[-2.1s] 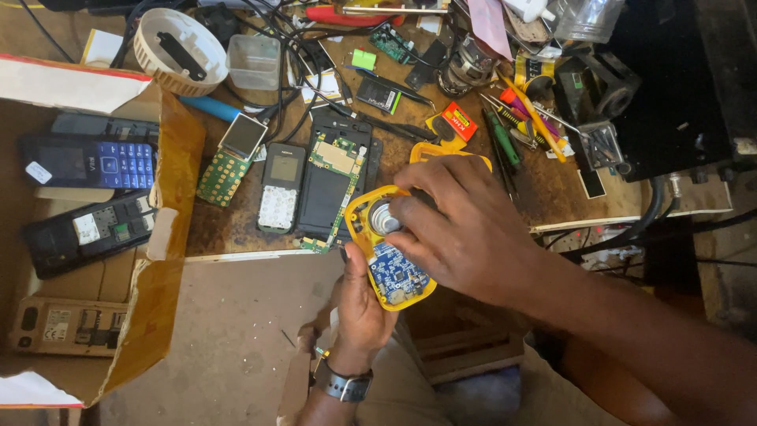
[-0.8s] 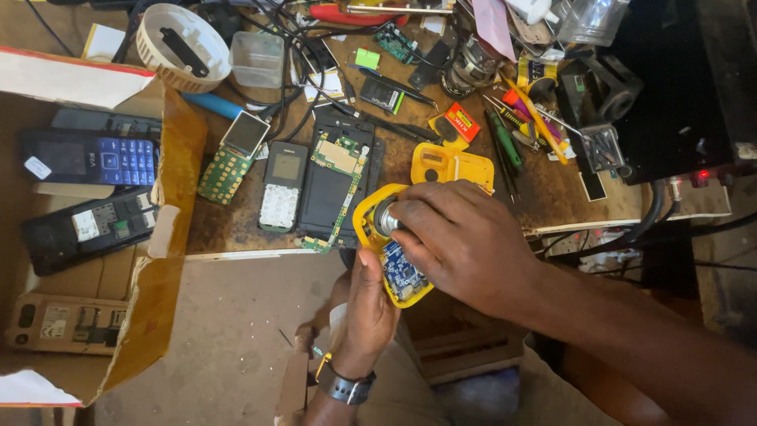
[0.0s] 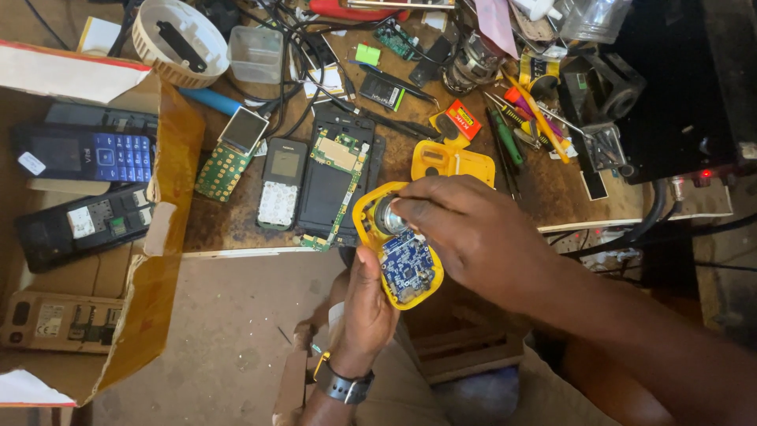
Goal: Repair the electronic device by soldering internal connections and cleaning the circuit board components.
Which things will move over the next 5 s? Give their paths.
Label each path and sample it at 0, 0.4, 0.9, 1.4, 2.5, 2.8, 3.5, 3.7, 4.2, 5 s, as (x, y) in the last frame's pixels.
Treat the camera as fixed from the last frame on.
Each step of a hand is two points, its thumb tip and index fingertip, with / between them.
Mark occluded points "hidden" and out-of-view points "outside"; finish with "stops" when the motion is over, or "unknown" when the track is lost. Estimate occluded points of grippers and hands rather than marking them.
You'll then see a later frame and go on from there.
yellow device casing with blue circuit board: (396, 246) (397, 248) (398, 249) (399, 249) (402, 256) (401, 254) (402, 254) (403, 256) (404, 258) (412, 258)
small round silver speaker: (392, 215) (392, 216) (391, 217) (394, 216) (398, 222) (398, 221) (404, 220) (406, 221) (406, 223) (414, 225)
left hand: (359, 254)/(401, 217) (355, 253)/(394, 214) (353, 254)/(395, 218) (356, 253)/(398, 219) (358, 254)/(400, 220) (358, 254)/(400, 221) (361, 253)/(403, 226) (361, 255)/(404, 225) (361, 254)/(404, 222) (371, 252)/(422, 225)
right hand: (415, 226)/(395, 207) (416, 223)/(395, 210) (407, 225)/(394, 215) (412, 223)/(395, 212) (411, 230)/(399, 217) (412, 231)/(399, 216) (415, 233)/(403, 216) (415, 234)/(404, 218) (417, 231)/(407, 217) (461, 210)/(448, 187)

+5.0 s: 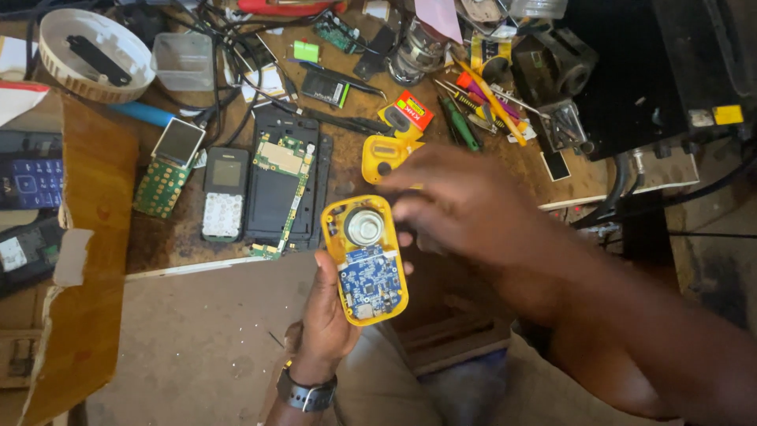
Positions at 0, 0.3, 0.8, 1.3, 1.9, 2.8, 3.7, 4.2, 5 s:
yellow device casing with blue circuit board: (364, 260) (389, 274) (391, 278) (382, 275) stops
small round silver speaker: (364, 226) (392, 241) (400, 242) (388, 241) (385, 239) (389, 241) (387, 239) (383, 240) (378, 241)
left hand: (318, 258)/(375, 225) (345, 262)/(402, 233) (347, 267)/(398, 244) (340, 266)/(391, 241) (339, 263)/(390, 238) (343, 266)/(389, 240) stops
right hand: (398, 209)/(386, 187) (439, 200)/(431, 185) (412, 246)/(401, 232) (401, 244)/(392, 228) (395, 254)/(381, 239) (398, 253)/(384, 246) (390, 258)/(382, 241) (388, 253)/(380, 239) (385, 253)/(374, 238)

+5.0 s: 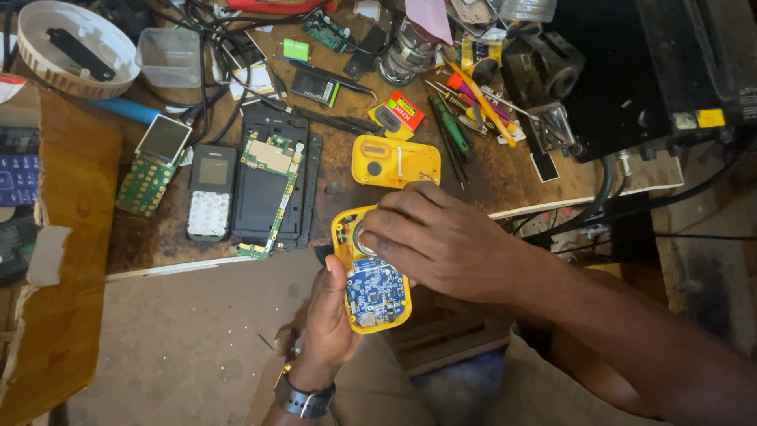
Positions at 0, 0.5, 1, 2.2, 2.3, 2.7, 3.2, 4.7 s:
yellow device casing with blue circuit board: (371, 270) (373, 270) (372, 271) (370, 270) (366, 267) (367, 266) (375, 265) (368, 209)
small round silver speaker: (368, 238) (370, 238) (370, 237) (372, 236) (367, 235) (368, 231) (376, 232) (361, 184)
yellow plastic back cover: (396, 162) (396, 162) (396, 162) (396, 162) (396, 162) (396, 162) (392, 165) (436, 109)
left hand: (329, 266)/(376, 241) (329, 267)/(375, 241) (327, 263)/(378, 244) (324, 263)/(378, 237) (321, 259)/(377, 227) (320, 257)/(375, 225) (330, 259)/(380, 226) (363, 251)/(380, 218)
right hand: (374, 250)/(364, 235) (377, 251)/(366, 236) (376, 250)/(365, 235) (391, 236)/(375, 219) (419, 195)/(397, 175) (438, 186)/(415, 134) (401, 202)/(399, 147) (417, 160)/(421, 145)

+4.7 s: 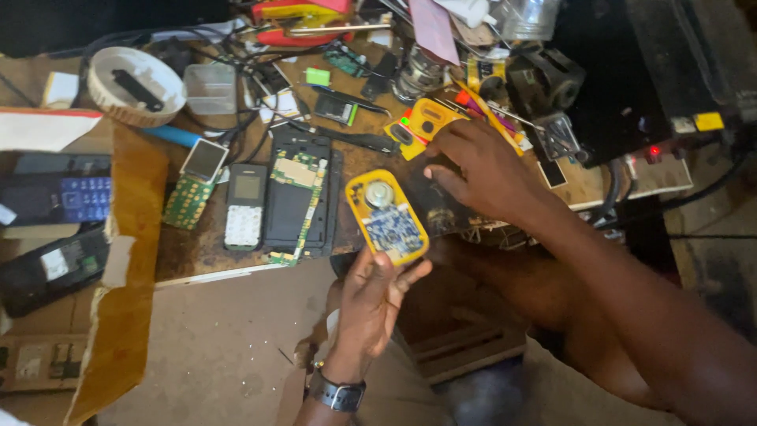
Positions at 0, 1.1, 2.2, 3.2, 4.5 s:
yellow device casing with blue circuit board: (386, 218) (389, 203) stops
small round silver speaker: (378, 194) (382, 177) stops
left hand: (383, 256)/(396, 226) (447, 293)/(434, 277) (379, 274)/(382, 273) (456, 320)/(452, 292) (489, 400)/(486, 375)
right hand: (429, 171)/(432, 157) (479, 220)/(479, 218) (457, 295)/(455, 305) (476, 317)/(472, 293) (471, 374)/(463, 356)

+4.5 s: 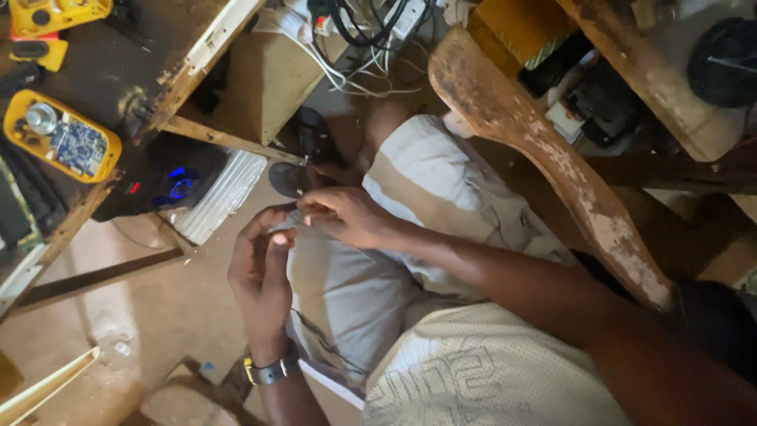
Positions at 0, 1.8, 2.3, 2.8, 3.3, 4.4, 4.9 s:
white solder wire spool: (290, 220) (293, 119) (173, 179) (185, 196) (200, 196) (190, 201) (197, 205)
left hand: (278, 235)/(272, 214) (222, 192)/(214, 172) (179, 191)/(145, 163) (206, 210)/(184, 167) (199, 207)/(182, 166) (167, 203)/(136, 177) (187, 205)/(151, 175)
right hand: (308, 217)/(298, 206) (301, 120)/(308, 121) (198, 192)/(196, 172) (174, 179)/(181, 178) (208, 165)/(224, 163) (203, 121)/(215, 128) (216, 142)/(223, 138)

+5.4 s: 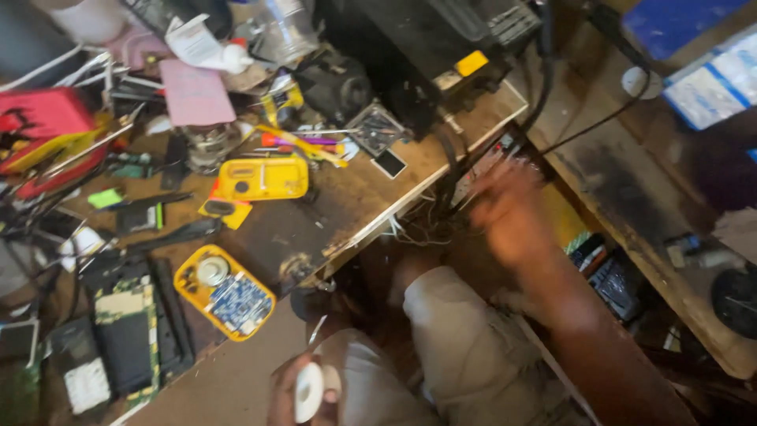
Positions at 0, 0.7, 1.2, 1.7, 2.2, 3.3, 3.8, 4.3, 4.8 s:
white solder wire spool: (313, 392) (249, 378) (238, 371) (258, 359) (256, 350) (256, 350) (243, 349) (246, 349) (255, 351)
black-handled soldering iron: hidden hidden (524, 194) (434, 214) (328, 211) (323, 237) (312, 242) (320, 243) (312, 245)
left hand: (331, 384)/(307, 357) (280, 358)/(254, 353) (267, 350)/(223, 358) (282, 354)/(224, 346) (271, 361)/(235, 340) (280, 327)/(230, 332) (264, 325)/(222, 333) (265, 328)/(225, 335) (273, 333)/(237, 334)
right hand: (510, 167)/(495, 163) (631, 58)/(613, 51) (561, 208)/(542, 177) (444, 247)/(435, 190) (344, 218)/(330, 198) (326, 243)/(313, 231) (315, 247)/(304, 236) stops

